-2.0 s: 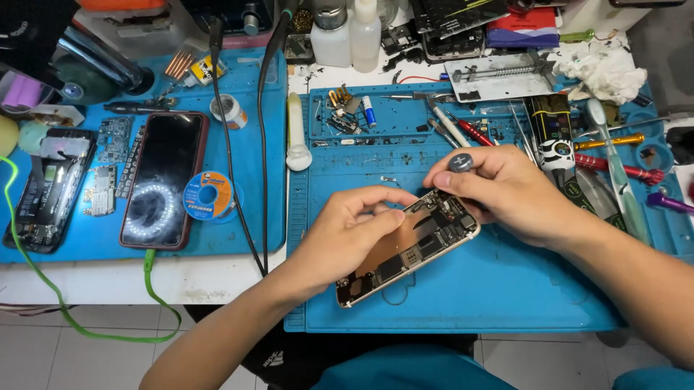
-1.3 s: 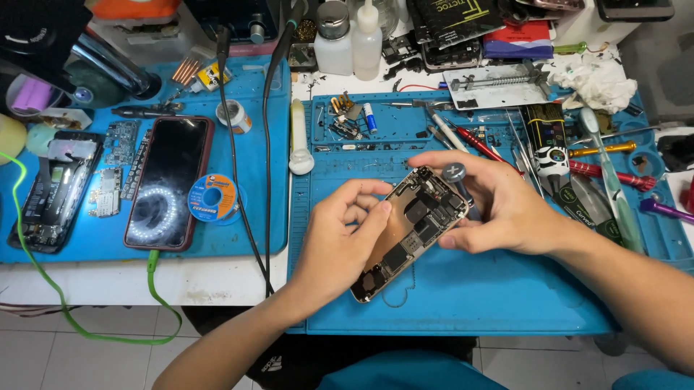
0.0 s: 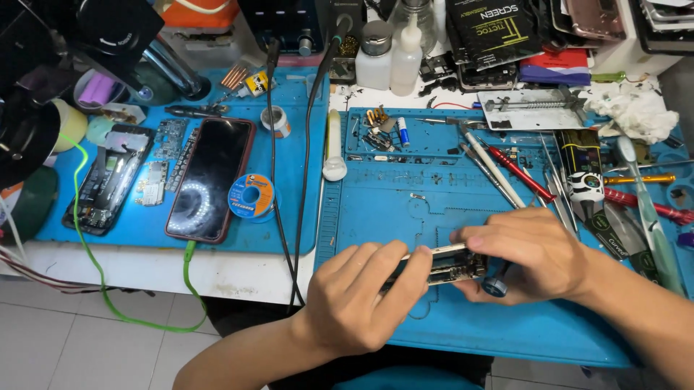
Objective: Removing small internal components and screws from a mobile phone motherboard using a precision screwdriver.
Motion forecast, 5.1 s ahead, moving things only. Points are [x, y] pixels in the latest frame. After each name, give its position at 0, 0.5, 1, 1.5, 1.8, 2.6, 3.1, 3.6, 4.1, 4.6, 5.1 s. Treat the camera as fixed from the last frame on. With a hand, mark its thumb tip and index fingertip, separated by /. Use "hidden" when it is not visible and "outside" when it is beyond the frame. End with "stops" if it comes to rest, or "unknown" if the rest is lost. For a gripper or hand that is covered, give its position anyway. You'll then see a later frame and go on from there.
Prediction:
opened gold iPhone housing: [421, 269] [424, 269] [419, 268] [427, 275] [429, 278] [432, 278] [428, 278] [433, 275] [438, 283] [438, 293] [429, 275]
gray precision screwdriver: [498, 281] [489, 272] [486, 274] [487, 264] [486, 264] [492, 257] [496, 265] [510, 231] [516, 227] [519, 232] [526, 222]
left hand: [428, 278]/[426, 253] [427, 259]/[439, 241] [416, 247]/[434, 231] [408, 242]/[430, 227] [414, 248]/[429, 230] [418, 244]/[427, 229] [417, 245]/[428, 232] [412, 236]/[432, 226] [417, 243]/[436, 230] [417, 254]/[434, 240] [402, 256]/[416, 228]
right hand: [458, 283]/[470, 241] [456, 297]/[466, 239] [453, 293]/[459, 234] [457, 305]/[453, 232] [465, 316]/[450, 237] [472, 316]/[450, 233] [470, 313]/[453, 236] [485, 299]/[456, 210] [500, 290]/[457, 211] [507, 293]/[452, 213] [482, 232]/[461, 193]

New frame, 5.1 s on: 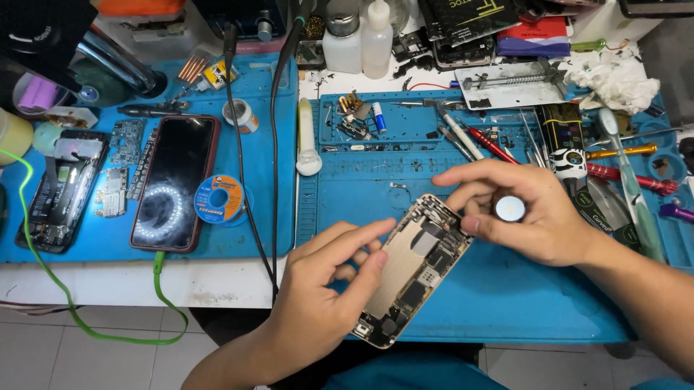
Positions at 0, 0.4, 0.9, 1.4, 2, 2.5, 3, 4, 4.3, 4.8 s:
opened gold iPhone housing: [411, 271] [412, 246] [425, 239] [383, 267] [396, 282] [398, 288] [399, 283] [400, 278] [397, 281] [405, 255]
gray precision screwdriver: [507, 208] [524, 184] [540, 163] [506, 220] [520, 221] [518, 218] [497, 236] [502, 232] [515, 203] [469, 165]
left hand: [381, 254]/[393, 223] [379, 250]/[384, 209] [395, 254]/[410, 225] [356, 216]/[433, 246] [379, 234]/[458, 279] [382, 234]/[466, 288] [386, 228]/[463, 277] [388, 225]/[463, 270] [408, 261]/[434, 237] [423, 288]/[405, 205]
right hand: [464, 221]/[440, 182] [465, 191]/[450, 174] [471, 189]/[466, 163] [454, 237]/[437, 199] [453, 239]/[443, 213] [453, 234]/[443, 216] [446, 229]/[434, 214] [449, 224]/[434, 217] [463, 207]/[454, 201] [471, 170]/[444, 143]

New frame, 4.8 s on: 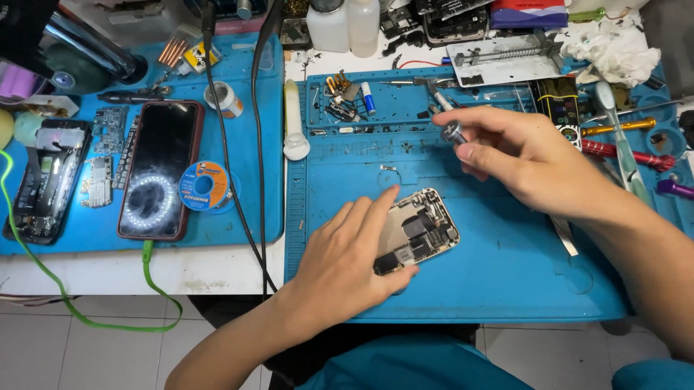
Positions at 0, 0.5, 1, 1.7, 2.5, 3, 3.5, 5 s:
opened gold iPhone housing: [396, 238] [396, 245] [391, 242] [397, 249] [389, 247] [381, 248] stops
gray precision screwdriver: [461, 144] [477, 163] [471, 166] [464, 217] [462, 200] [455, 189] [461, 193] [481, 143]
left hand: [416, 271]/[396, 187] [418, 279]/[394, 205] [411, 257]/[402, 218] [407, 231]/[430, 209] [408, 224]/[433, 216] [396, 218]/[398, 232] [407, 211]/[424, 214] [426, 185]/[431, 189]
right hand: [463, 150]/[435, 122] [479, 152]/[473, 128] [466, 140]/[461, 110] [438, 195]/[406, 183] [437, 176]/[409, 160] [434, 204]/[408, 179] [442, 214]/[413, 172] [504, 123]/[516, 96]

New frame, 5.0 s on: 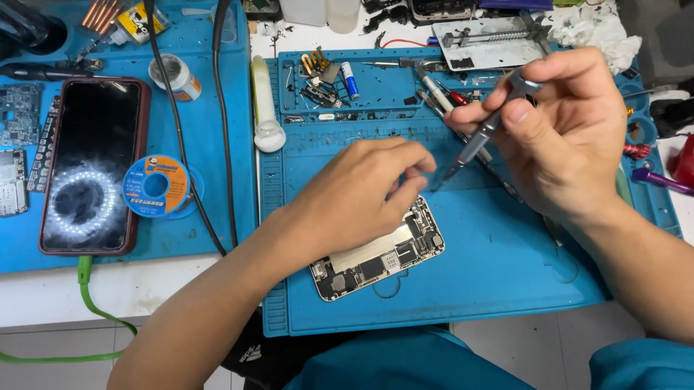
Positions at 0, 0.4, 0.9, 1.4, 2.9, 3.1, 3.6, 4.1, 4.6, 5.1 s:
gray precision screwdriver: [485, 132] [465, 145] [464, 171] [457, 178] [446, 174] [441, 175] [463, 162] [468, 150] [473, 140] [466, 145]
left hand: [423, 179]/[426, 184] [431, 183]/[441, 177] [428, 183]/[445, 179] [420, 188]/[449, 187] [386, 163]/[428, 148] [370, 142]/[403, 126] [389, 173]/[397, 177] [412, 199]/[409, 203] [362, 165]/[368, 166] [354, 164]/[371, 170]
right hand: [512, 110]/[526, 80] [486, 136]/[504, 113] [473, 191]/[500, 156] [461, 211]/[489, 172] [443, 209]/[467, 165] [464, 176]/[455, 172] [462, 188]/[495, 145] [470, 175]/[522, 119] [470, 166]/[520, 107] [464, 172]/[503, 114]

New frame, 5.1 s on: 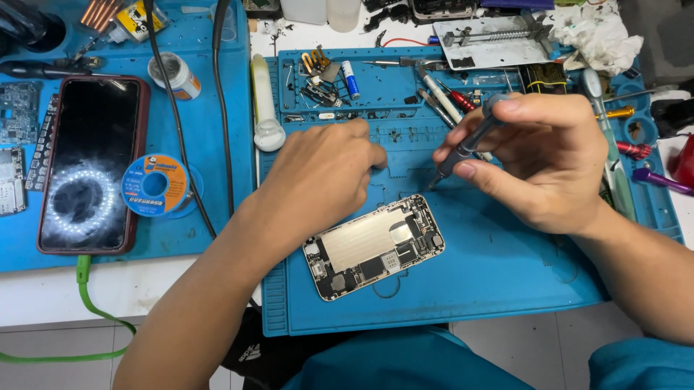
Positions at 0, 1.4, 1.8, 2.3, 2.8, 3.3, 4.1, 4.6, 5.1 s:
gray precision screwdriver: [467, 145] [453, 181] [463, 180] [453, 170] [456, 165] [461, 165] [462, 164] [461, 163] [463, 157]
left hand: [354, 163]/[372, 169] [360, 165]/[368, 167] [361, 165]/[370, 167] [369, 171]/[372, 169] [384, 187]/[383, 184] [394, 205]/[401, 221] [396, 206]/[410, 212] [393, 207]/[405, 212] [395, 205]/[407, 218]
right hand: [465, 171]/[505, 114] [451, 204]/[469, 176] [476, 189]/[492, 178] [479, 160]/[482, 160] [479, 162]/[485, 151] [468, 176]/[494, 145] [466, 182]/[499, 142] [478, 165]/[488, 143] [466, 171]/[495, 132]

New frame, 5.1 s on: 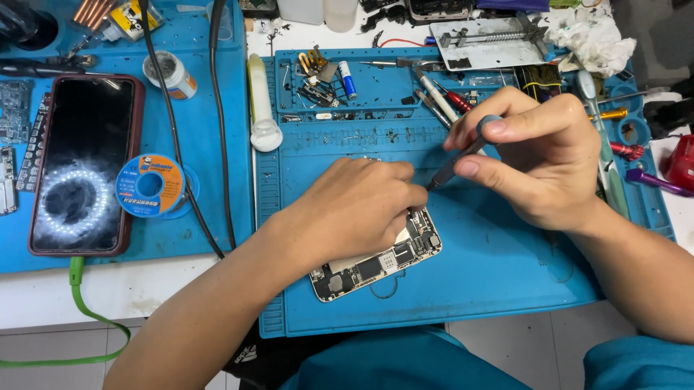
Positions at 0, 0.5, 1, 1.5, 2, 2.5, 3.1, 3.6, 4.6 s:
gray precision screwdriver: [461, 158] [460, 159] [455, 171] [471, 161] [470, 152] [475, 137] stops
left hand: [392, 206]/[405, 218] [392, 206]/[401, 222] [394, 204]/[392, 214] [395, 205]/[402, 208] [413, 198]/[400, 195] [334, 170]/[357, 178] [331, 174]/[365, 173] [332, 175]/[363, 174] [328, 171]/[343, 175]
right hand: [464, 172]/[493, 133] [464, 172]/[495, 132] [480, 171]/[484, 154] [489, 168]/[514, 135] [490, 154]/[522, 122] [491, 139]/[527, 104] [491, 139]/[517, 104] stops

